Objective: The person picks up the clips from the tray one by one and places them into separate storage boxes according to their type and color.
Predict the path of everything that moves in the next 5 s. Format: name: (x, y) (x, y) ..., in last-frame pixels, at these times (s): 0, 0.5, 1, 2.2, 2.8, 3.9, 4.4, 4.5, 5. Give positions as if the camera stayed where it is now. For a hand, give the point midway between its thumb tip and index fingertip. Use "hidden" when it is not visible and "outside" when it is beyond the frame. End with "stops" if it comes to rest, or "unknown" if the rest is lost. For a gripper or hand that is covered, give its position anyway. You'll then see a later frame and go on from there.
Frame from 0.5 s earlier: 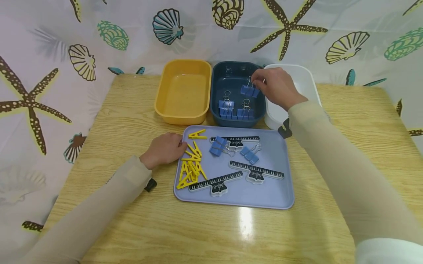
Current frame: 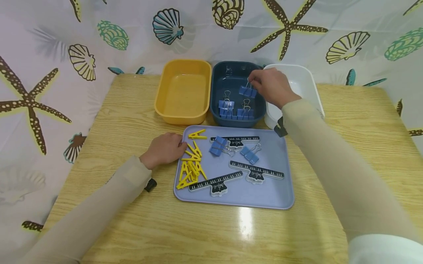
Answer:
blue binder clip: (248, 91) (247, 95) (247, 100) (246, 105) stops
right hand: (251, 84) (249, 88) (247, 91) (246, 96) (248, 94) (247, 93) (250, 96) (250, 97) (251, 100)

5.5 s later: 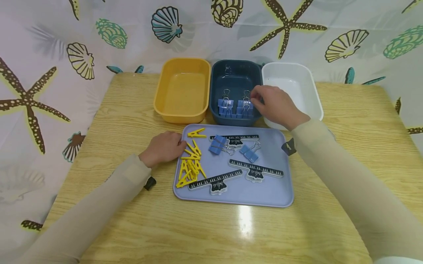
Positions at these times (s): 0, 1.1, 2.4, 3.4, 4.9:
right hand: (251, 101) (253, 112) (257, 126) (255, 140) (254, 144)

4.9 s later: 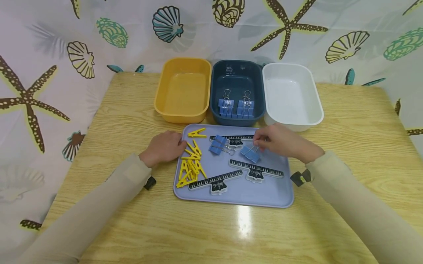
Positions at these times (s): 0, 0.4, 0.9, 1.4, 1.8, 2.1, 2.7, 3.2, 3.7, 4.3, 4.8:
blue binder clip: (251, 153) (252, 152) (253, 150) (253, 147) (252, 145) (253, 146) (252, 145) (253, 142) (252, 139) (250, 134) (250, 132)
right hand: (254, 145) (256, 144) (256, 143) (256, 140) (256, 137) (257, 136) (257, 135) (256, 134) (256, 131) (255, 128) (255, 124)

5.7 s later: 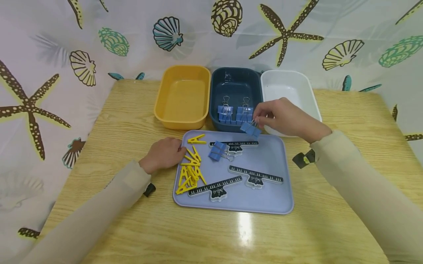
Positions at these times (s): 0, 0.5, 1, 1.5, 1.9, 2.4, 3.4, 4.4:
blue binder clip: (251, 129) (248, 125) (248, 122) (248, 119) (248, 117) (247, 114) (246, 110) (244, 107)
right hand: (255, 123) (253, 119) (253, 116) (253, 112) (254, 110) (252, 108) (252, 104) (250, 100)

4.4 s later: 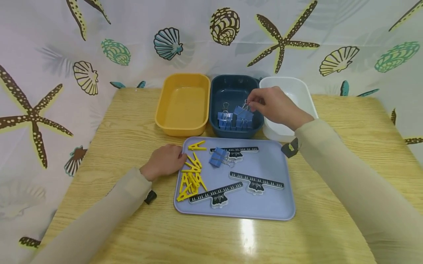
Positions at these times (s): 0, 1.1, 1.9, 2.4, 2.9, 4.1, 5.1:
blue binder clip: (243, 113) (240, 109) (237, 105) (234, 104) (232, 103) (231, 99) (229, 99)
right hand: (249, 106) (244, 102) (241, 99) (240, 96) (236, 95) (236, 92) (233, 91)

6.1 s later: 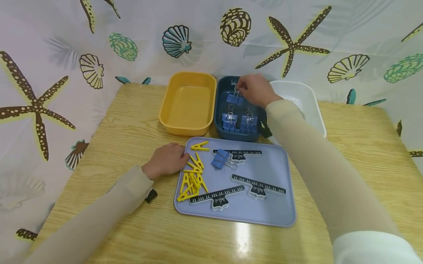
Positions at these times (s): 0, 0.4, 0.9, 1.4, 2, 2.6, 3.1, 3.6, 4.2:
blue binder clip: (235, 99) (234, 100) (233, 103) (232, 107) (231, 110) stops
right hand: (239, 91) (238, 93) (237, 95) (235, 99) stops

